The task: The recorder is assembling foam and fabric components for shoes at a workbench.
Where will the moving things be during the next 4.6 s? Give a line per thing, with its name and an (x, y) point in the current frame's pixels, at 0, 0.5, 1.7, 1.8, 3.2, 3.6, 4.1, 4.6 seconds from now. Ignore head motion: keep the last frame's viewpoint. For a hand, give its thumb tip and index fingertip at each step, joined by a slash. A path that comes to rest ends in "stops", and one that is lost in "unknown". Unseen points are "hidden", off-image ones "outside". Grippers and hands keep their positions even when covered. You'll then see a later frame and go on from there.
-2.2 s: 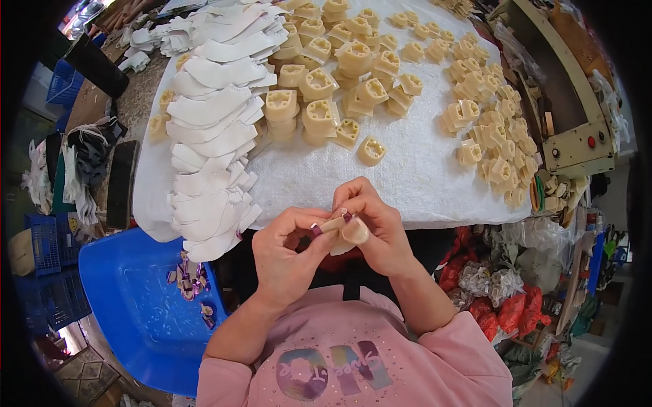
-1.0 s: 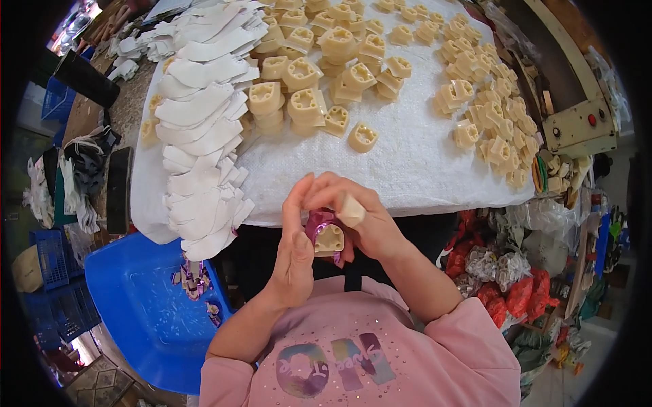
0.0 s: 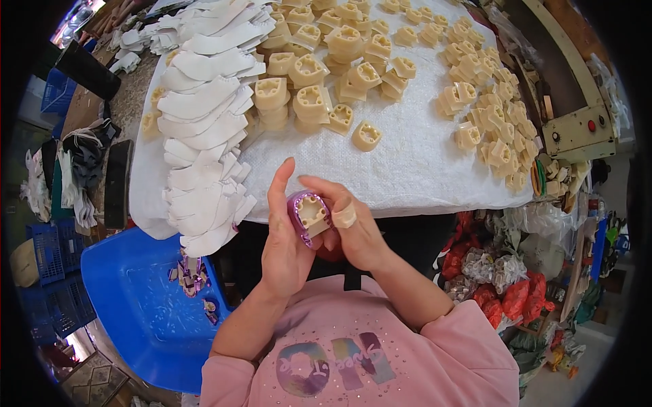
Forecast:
beige shoe heel with purple wrap: (309, 215) (321, 214) (316, 217) (314, 218) hidden (163, 287) stops
left hand: (279, 212)/(290, 164) (334, 229)/(310, 183) (335, 214)/(305, 205) (332, 212)/(304, 204) (185, 256)/(171, 247) (200, 241)/(173, 221) (198, 241)/(160, 222) (204, 244)/(169, 222)
right hand: (331, 205)/(308, 186) (338, 207)/(331, 199) (338, 197)/(313, 192) (330, 201)/(312, 190) (243, 194)/(225, 182) (220, 226)/(203, 218) (205, 234)/(207, 228) (202, 232)/(190, 227)

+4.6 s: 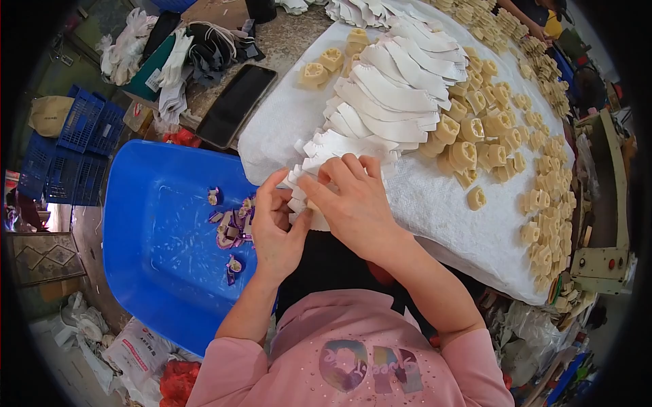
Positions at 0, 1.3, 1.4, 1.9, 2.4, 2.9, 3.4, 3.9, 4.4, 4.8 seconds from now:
beige plastic shoe heel: (477, 198) (478, 201) (475, 200) (467, 221) (473, 245) (461, 247) (458, 236) (440, 234) (447, 244) (440, 239)
curved white and purple fabric strip: hidden (409, 210) (412, 207) (413, 209) (422, 217) (426, 222) (428, 223) (423, 231) (430, 240) (436, 231)
left hand: (309, 212)/(286, 172) (409, 209)/(419, 203) (409, 206)/(420, 199) (403, 199)/(418, 193) (419, 218)/(431, 203) (428, 233)/(441, 223) (425, 228)/(435, 212) (423, 235)/(429, 223) (427, 241)/(432, 232) (431, 254)/(427, 250)
right hand: (325, 201)/(318, 191) (476, 217)/(478, 193) (476, 217)/(477, 194) (468, 227)/(470, 216) (456, 252)/(484, 240) (447, 247)/(474, 242) (445, 243)/(465, 237) (434, 256)/(440, 251) (434, 255)/(443, 247) (423, 265)/(430, 258)

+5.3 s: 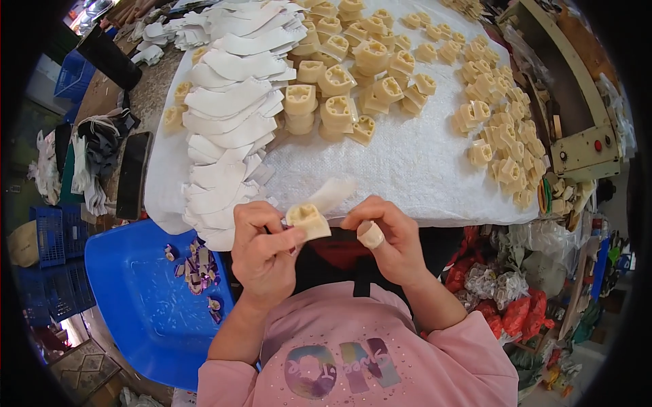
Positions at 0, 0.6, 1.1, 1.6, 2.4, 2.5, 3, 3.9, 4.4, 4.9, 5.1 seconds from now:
beige plastic shoe heel: (308, 222) (347, 240) (346, 258) (338, 230) (344, 234) (344, 229) (343, 241) (338, 237) (329, 222) (339, 226) (344, 233)
curved white and purple fabric strip: (328, 196) (349, 229) (345, 246) (349, 215) (355, 229) (339, 215) (336, 228) (333, 224) (319, 210) (335, 242) (338, 248)
left hand: (302, 232)/(302, 234) (336, 253)/(339, 244) (337, 256)/(331, 259) (333, 229)/(325, 224) (343, 235)/(334, 230) (345, 239)/(338, 235) (334, 234)/(344, 199) (323, 229)/(325, 196) (301, 220)/(315, 177) (339, 239)/(330, 204) (335, 240)/(339, 209)
right hand: (347, 243)/(346, 228) (364, 241)/(343, 226) (354, 247)/(339, 216) (359, 219)/(343, 198) (367, 229)/(359, 213) (370, 224)/(357, 195) (345, 250)/(349, 208) (340, 239)/(321, 215) (353, 215)/(345, 186) (355, 203)/(343, 205) (354, 215)/(345, 219)

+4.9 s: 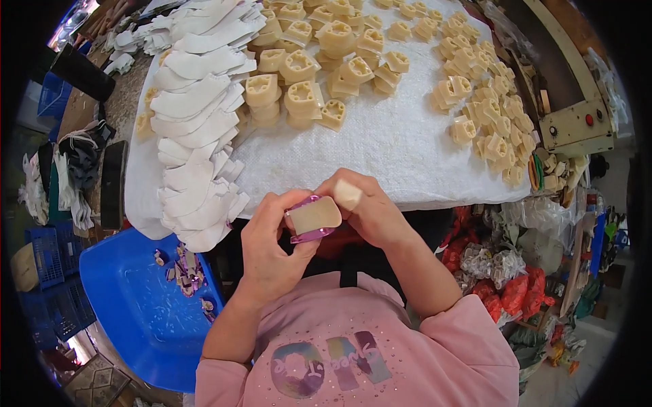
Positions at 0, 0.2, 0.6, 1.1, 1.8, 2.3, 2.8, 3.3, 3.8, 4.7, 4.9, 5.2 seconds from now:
beige plastic shoe heel: (313, 218) (318, 226) (319, 227) (311, 217) (199, 246) (194, 254) (190, 261) stops
curved white and purple fabric strip: (310, 235) (313, 242) (324, 207) (311, 194) (190, 233) (180, 246) (171, 258) (171, 258) (171, 258) hidden hidden hidden
curved white and purple fabric strip: hidden hidden hidden hidden hidden hidden hidden hidden (184, 199) (238, 211) (250, 221) (253, 235)
curved white fabric strip: hidden hidden hidden hidden hidden hidden hidden hidden (157, 196) (230, 181) (256, 188) (246, 134)
left hand: (316, 231)/(304, 195) (313, 232)/(312, 200) (331, 230)/(305, 210) (328, 215)/(297, 204) (209, 245)/(183, 240) (184, 250)/(170, 239) (247, 216)/(246, 197) (250, 218)/(248, 200) (252, 220)/(251, 196) (235, 201)/(258, 187) (258, 209)/(275, 203) (256, 237)/(266, 212)
right hand: (329, 192)/(318, 196) (328, 205)/(320, 210) (336, 207)/(316, 206) (326, 202)/(305, 193) (282, 193)/(271, 177) (250, 176)/(227, 167) (231, 174)/(227, 168) (223, 173)/(224, 171) (195, 175)/(188, 173) (305, 196)/(287, 168) (293, 184)/(281, 163) (269, 155)/(267, 142)

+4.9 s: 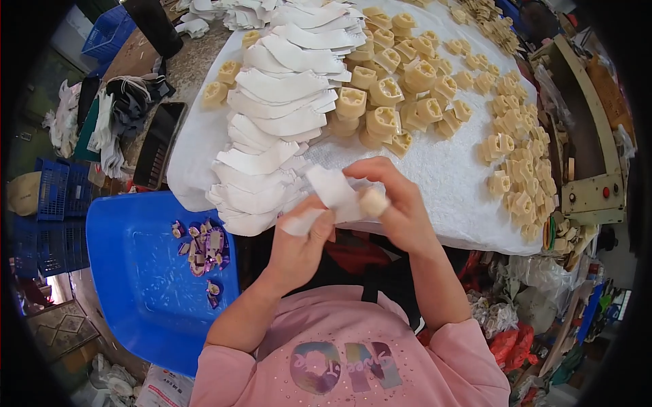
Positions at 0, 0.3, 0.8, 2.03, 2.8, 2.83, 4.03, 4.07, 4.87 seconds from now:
beige plastic shoe heel: (400, 143) (400, 143) (400, 143) (405, 140) (397, 224) (396, 226) (376, 214) (376, 215) (374, 237)
curved white and purple fabric strip: (311, 219) (317, 232) (300, 233) (339, 205) (355, 205) (354, 205) (355, 216) (356, 217) (370, 214)
curved white fabric strip: (336, 190) (342, 140) (267, 161) (298, 169) stops
left hand: (324, 209)/(336, 209) (322, 234)/(333, 214) (308, 237)/(315, 221) (331, 201)/(353, 191) (352, 206)/(370, 194) (355, 208)/(373, 196) (352, 219)/(357, 208) (354, 220)/(359, 208) (375, 241)/(368, 238)
right hand: (361, 195)/(355, 174) (347, 163)/(347, 151) (300, 178)/(297, 169) (407, 158)/(406, 137) (389, 230)/(413, 216) (387, 229)/(412, 219) (386, 235)/(383, 222) (385, 235)/(382, 222) (375, 255)/(373, 245)

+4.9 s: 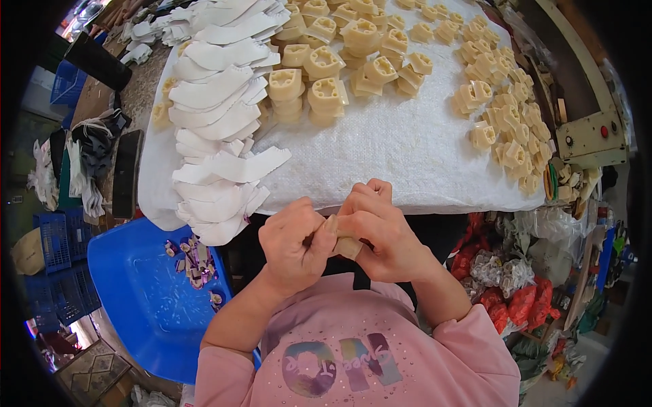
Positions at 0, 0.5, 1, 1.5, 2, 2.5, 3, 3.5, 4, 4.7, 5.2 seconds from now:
beige plastic shoe heel: (334, 224) (326, 216) (345, 236) (342, 220) (340, 235) (341, 217) (341, 212) (336, 228) (340, 241) (321, 224) (311, 209)
curved white and purple fabric strip: (326, 200) (335, 197) (353, 218) (347, 212) (341, 224) (334, 204) (354, 215) (322, 216) (326, 230) (314, 215) (310, 201)
left hand: (339, 228)/(330, 225) (311, 232)/(314, 225) (329, 247)/(334, 244) (329, 233)/(334, 229) (334, 239)/(335, 239) (338, 215)/(332, 205) (338, 221)/(333, 215) (321, 230)/(329, 184) (319, 232)/(322, 177) (315, 219)/(309, 179) (339, 244)/(283, 169)
right hand: (345, 241)/(337, 233) (337, 242)/(347, 215) (381, 223)/(360, 212) (359, 224)/(345, 209) (342, 223)/(333, 198) (346, 213)/(344, 200) (351, 224)/(354, 198) (342, 238)/(340, 197) (330, 209)/(316, 217) (333, 228)/(313, 197) (317, 218)/(321, 198)

